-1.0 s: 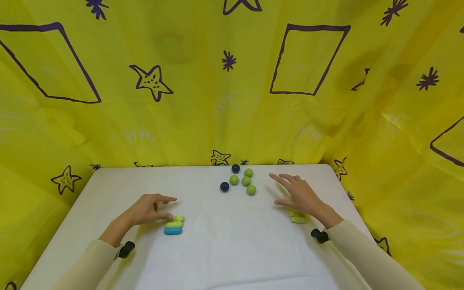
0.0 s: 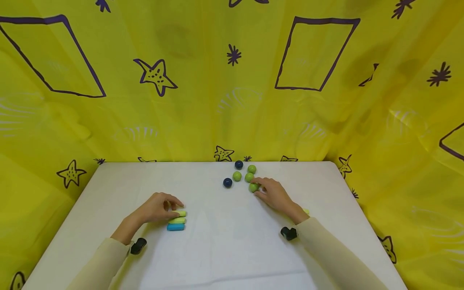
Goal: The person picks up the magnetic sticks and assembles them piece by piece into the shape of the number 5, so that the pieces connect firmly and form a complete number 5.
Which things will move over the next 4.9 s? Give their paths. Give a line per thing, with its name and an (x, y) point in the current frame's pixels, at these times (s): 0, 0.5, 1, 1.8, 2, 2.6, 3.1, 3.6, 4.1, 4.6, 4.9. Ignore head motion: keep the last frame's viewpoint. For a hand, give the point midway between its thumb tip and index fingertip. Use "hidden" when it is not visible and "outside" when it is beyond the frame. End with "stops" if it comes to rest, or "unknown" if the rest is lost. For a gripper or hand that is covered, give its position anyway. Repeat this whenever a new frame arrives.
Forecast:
light green magnetic stick: (179, 214) (178, 212) (184, 206) (211, 198) (219, 197) (234, 198) (238, 198) stops
green magnetic ball: (254, 188) (255, 188) (255, 192) (252, 198) stops
left hand: (184, 212) (183, 213) (189, 208) (217, 200) (225, 199) (240, 199) (244, 199) (246, 198) (235, 188) (232, 182) (234, 182)
right hand: (256, 188) (257, 188) (258, 194) (255, 199) stops

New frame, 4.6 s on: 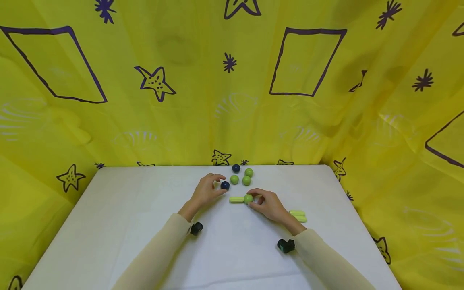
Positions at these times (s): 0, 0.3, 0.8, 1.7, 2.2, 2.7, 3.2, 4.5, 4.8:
green magnetic ball: (248, 199) (248, 199) (248, 199) (248, 196) (247, 195) (246, 196) (246, 195) (243, 192) (242, 192)
dark blue magnetic ball: (225, 185) (224, 186) (222, 186) (219, 191) (222, 196) (223, 196) (223, 196) (219, 193) (219, 193)
left hand: (229, 185) (231, 185) (228, 187) (225, 193) (227, 197) (228, 198) (228, 198) (218, 193) (203, 201)
right hand: (251, 200) (251, 200) (251, 200) (250, 198) (250, 196) (249, 196) (249, 196) (245, 192) (245, 192)

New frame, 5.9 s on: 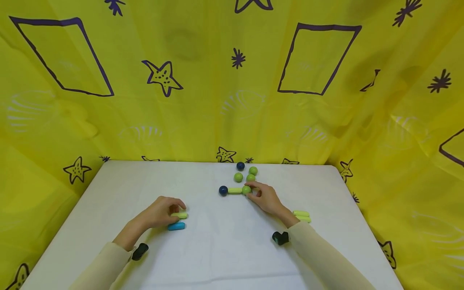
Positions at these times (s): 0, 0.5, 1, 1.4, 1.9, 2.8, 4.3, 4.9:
light green magnetic stick: (179, 215) (180, 212) (187, 206) (196, 205) (215, 206) (222, 201) (225, 199) (227, 198)
left hand: (184, 215) (185, 213) (192, 207) (202, 206) (219, 209) (228, 202) (232, 200) (234, 200)

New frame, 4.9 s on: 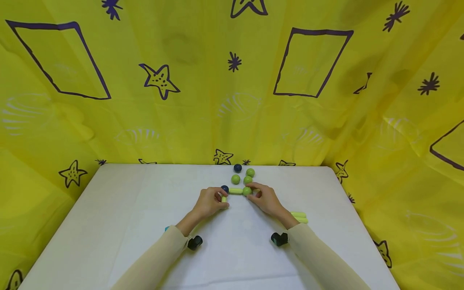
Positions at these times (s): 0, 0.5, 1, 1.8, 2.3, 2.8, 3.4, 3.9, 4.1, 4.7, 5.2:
green magnetic ball: (236, 180) (236, 180) (236, 180) (236, 179) (236, 179) (230, 178) (220, 190) (219, 204) (219, 207) (219, 211) (219, 211)
left hand: (231, 202) (232, 202) (233, 185) (242, 179) (241, 180) (235, 179) (224, 191) (223, 205) (224, 209) stops

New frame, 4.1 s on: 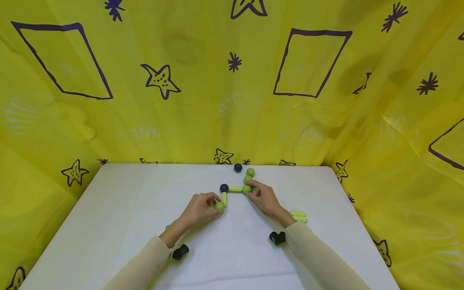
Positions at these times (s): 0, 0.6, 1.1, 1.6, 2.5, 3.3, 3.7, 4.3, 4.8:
right hand: (250, 190) (250, 190) (250, 189) (246, 187) (227, 201) stops

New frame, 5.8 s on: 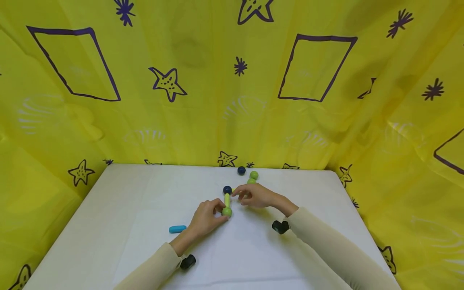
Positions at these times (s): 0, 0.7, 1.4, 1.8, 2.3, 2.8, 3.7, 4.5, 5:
green magnetic ball: hidden (250, 191) (245, 191) (241, 188) stops
light green magnetic stick: (227, 201) (227, 201) (222, 200) (219, 197) stops
green magnetic ball: (227, 212) (226, 212) (221, 212) (218, 209) (219, 208) stops
light green magnetic stick: hidden (301, 217) (301, 217) (301, 217) (300, 216) (300, 213) (288, 195) (267, 199) (246, 201)
left hand: (231, 214) (232, 213) (225, 213) (223, 210) (223, 209) stops
right hand: (240, 200) (278, 202) (298, 214) (301, 217) (301, 218) (300, 214) (290, 196) (269, 199) (250, 202)

